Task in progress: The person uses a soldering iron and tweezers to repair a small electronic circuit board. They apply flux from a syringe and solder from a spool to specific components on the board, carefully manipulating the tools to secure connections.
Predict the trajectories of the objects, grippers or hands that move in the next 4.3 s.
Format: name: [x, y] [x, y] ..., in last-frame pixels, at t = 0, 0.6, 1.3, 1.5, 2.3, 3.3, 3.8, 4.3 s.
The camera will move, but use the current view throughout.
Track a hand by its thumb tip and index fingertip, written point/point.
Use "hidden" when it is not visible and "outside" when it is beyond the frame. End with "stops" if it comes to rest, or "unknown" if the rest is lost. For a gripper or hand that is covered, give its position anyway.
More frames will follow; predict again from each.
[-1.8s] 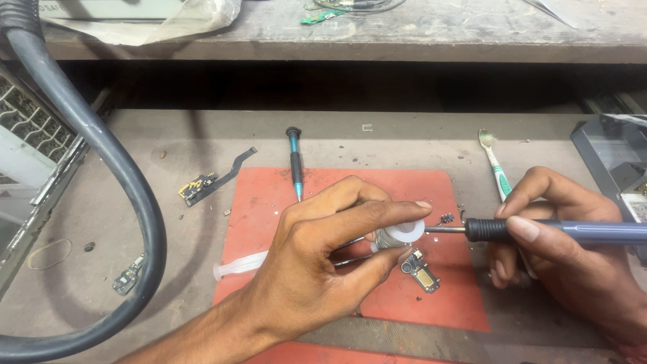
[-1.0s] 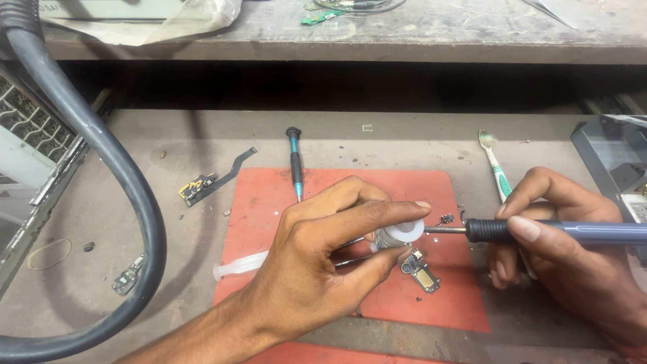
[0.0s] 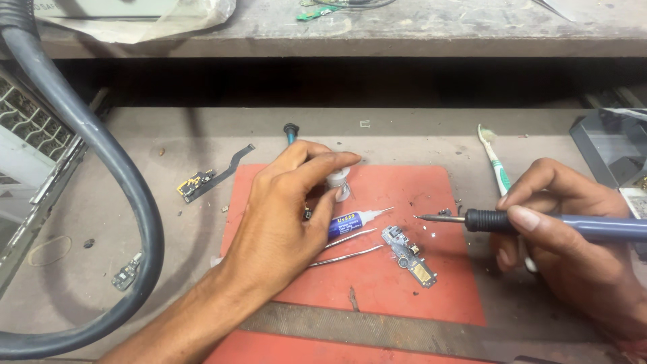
blue-handled soldering iron: [562, 224] [579, 233] [602, 211] [592, 205] [592, 236] [585, 241] stops
black metal tweezers: [335, 251] [335, 251] [338, 251] [341, 251] [335, 247] [357, 209] [351, 209] [350, 204]
left hand: [328, 194]/[356, 158] [374, 239]/[379, 219] [328, 277]/[325, 263] [328, 272]/[325, 259] [329, 243]/[360, 231] [358, 213]/[362, 206] [356, 216]/[355, 202] [355, 212]/[351, 196]
right hand: [522, 213]/[511, 212] [539, 223]/[537, 223] [566, 200]/[565, 200] [550, 202]/[546, 196] [549, 227]/[546, 222] [552, 230]/[548, 226] [553, 231]/[535, 219] [551, 231]/[534, 218]

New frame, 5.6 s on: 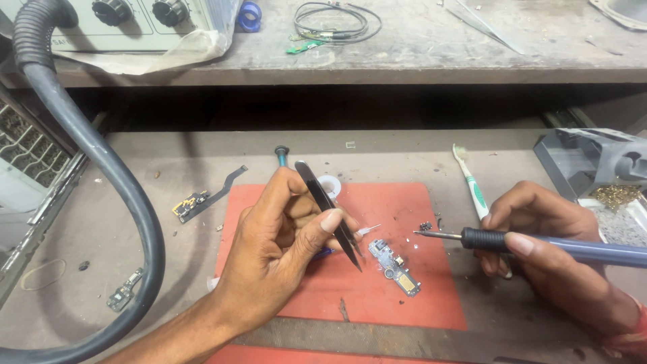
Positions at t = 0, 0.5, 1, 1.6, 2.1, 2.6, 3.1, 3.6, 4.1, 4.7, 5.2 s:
blue-handled soldering iron: [546, 246] [547, 247] [543, 246] [545, 252] [547, 252] [545, 255] [545, 257] [547, 257] [550, 275] stops
black metal tweezers: [330, 213] [330, 212] [345, 230] [333, 239] [342, 256] [345, 258] [346, 259] [349, 265] [361, 305] [365, 305] [369, 304]
left hand: [332, 216]/[327, 209] [337, 220]/[333, 206] [344, 273]/[337, 251] [351, 262]/[362, 242] [356, 270]/[357, 259] [365, 271]/[361, 262] [366, 273]/[365, 262] [368, 275]/[371, 265] [360, 302]/[372, 290] [390, 335]/[388, 315] [359, 301]/[377, 286]
right hand: [517, 240]/[496, 226] [521, 240]/[496, 226] [516, 241]/[495, 227] [520, 246]/[499, 233] [521, 246]/[499, 234] [520, 248]/[502, 237] [521, 249]/[502, 237] [519, 252]/[504, 239] [512, 280]/[499, 260] [512, 285]/[496, 259] [513, 286]/[497, 260]

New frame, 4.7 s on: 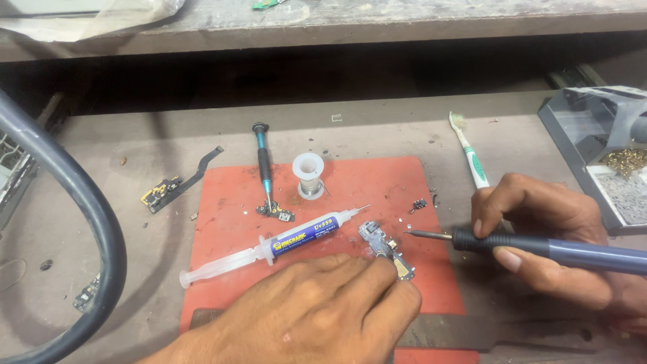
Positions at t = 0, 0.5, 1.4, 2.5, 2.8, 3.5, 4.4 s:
blue-handled soldering iron: [548, 249] [550, 249] [548, 246] [545, 246] [542, 252] [527, 280] [522, 284]
black metal tweezers: [347, 295] [351, 295] [334, 260] [348, 284] [357, 315] hidden hidden
left hand: [375, 326]/[373, 304] [340, 291]/[359, 275] [358, 266]/[340, 257] [355, 281]/[346, 274] [356, 303]/[355, 288] [391, 321]/[382, 305] [386, 319]/[388, 295]
right hand: [507, 262]/[490, 234] [509, 263]/[492, 236] [508, 260]/[490, 233] [504, 259]/[488, 233] [502, 264]/[487, 240] [492, 285]/[480, 265] [490, 291]/[476, 269]

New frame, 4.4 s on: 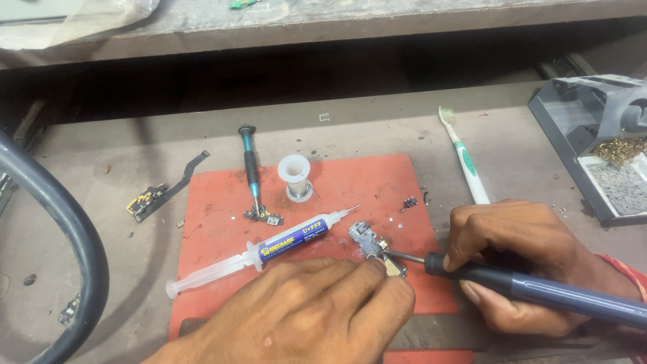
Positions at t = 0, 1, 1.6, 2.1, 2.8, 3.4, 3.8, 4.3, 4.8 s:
blue-handled soldering iron: [514, 284] [515, 285] [521, 278] [519, 279] [520, 278] [516, 275] [592, 210] [550, 208] [524, 230]
left hand: [372, 326]/[374, 300] [330, 279]/[348, 265] [339, 281]/[346, 259] [340, 280]/[350, 263] [347, 285]/[360, 263] [352, 287]/[354, 271] [344, 283]/[349, 268] [340, 283]/[348, 268] [339, 288]/[351, 272]
right hand: [481, 292]/[467, 269] [479, 291]/[469, 269] [483, 286]/[473, 264] [481, 285]/[469, 263] [481, 285]/[473, 261] [480, 284]/[469, 259] [570, 175]/[514, 226] [543, 189]/[493, 213] [473, 258]/[465, 231]

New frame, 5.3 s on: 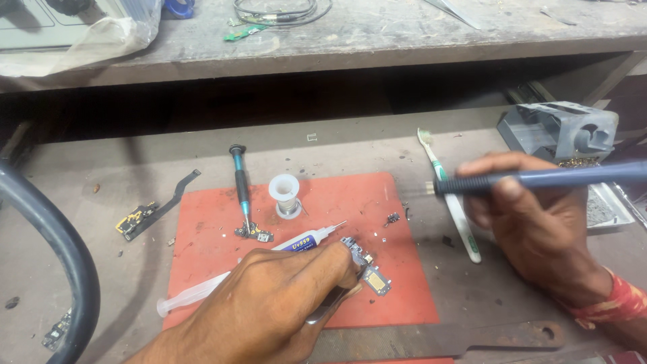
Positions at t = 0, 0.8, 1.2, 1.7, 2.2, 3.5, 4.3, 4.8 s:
blue-handled soldering iron: [521, 182] [498, 223] [494, 228] [498, 248] [487, 260] [481, 269] stops
right hand: [506, 187]/[471, 184] [470, 234]/[454, 223] [468, 238]/[441, 233] [461, 259]/[451, 244] [452, 271]/[447, 250] [450, 281]/[443, 256] stops

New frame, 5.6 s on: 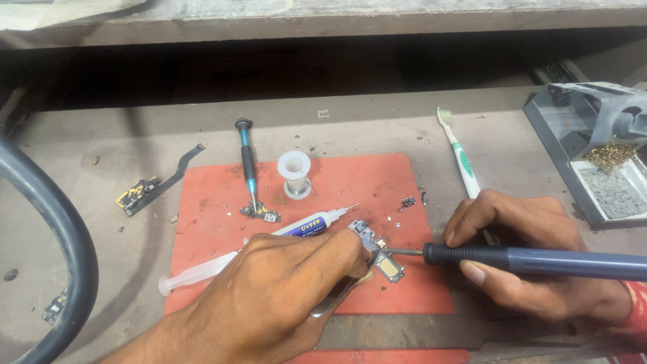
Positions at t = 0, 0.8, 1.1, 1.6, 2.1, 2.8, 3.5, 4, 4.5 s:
blue-handled soldering iron: [510, 259] [512, 260] [514, 260] [516, 260] [514, 260] [515, 262] [520, 261] stops
left hand: [342, 282]/[358, 260] [351, 277]/[344, 264] [350, 281]/[339, 271] [354, 281]/[338, 274] stops

